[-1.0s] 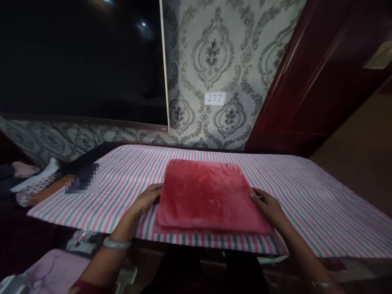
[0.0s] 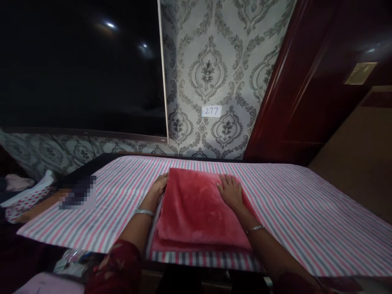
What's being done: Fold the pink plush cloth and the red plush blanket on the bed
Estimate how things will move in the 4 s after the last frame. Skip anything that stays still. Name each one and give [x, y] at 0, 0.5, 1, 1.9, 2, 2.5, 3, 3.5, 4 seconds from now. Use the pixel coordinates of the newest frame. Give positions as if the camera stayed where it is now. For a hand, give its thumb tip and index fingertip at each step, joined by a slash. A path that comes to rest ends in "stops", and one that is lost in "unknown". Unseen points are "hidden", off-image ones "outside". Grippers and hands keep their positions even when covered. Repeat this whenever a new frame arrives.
folded red plush blanket: [202, 208] [205, 209] [204, 210] [205, 208] [206, 208] [211, 207] [211, 207] [210, 207] [205, 208]
left hand: [180, 178]/[179, 173] [172, 227]/[177, 221] [159, 228]/[165, 218] [165, 236]/[164, 224] [165, 241]/[164, 225] [163, 234]/[166, 231] [163, 242]/[166, 228] [162, 226]/[161, 231] [167, 228]/[160, 206]
right hand: [219, 183]/[221, 176] [219, 184]/[221, 176] [220, 185]/[222, 176] [256, 224]/[256, 215] [256, 225]/[256, 214] [260, 230]/[261, 224] [261, 230]/[262, 219] [260, 227]/[259, 217] [264, 228]/[262, 213]

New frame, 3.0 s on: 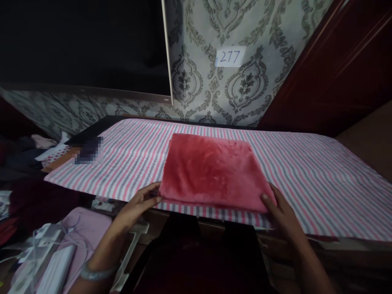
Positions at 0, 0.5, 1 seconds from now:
left hand: [165, 197]/[168, 186] [164, 184]/[164, 187] [168, 185]/[160, 166]

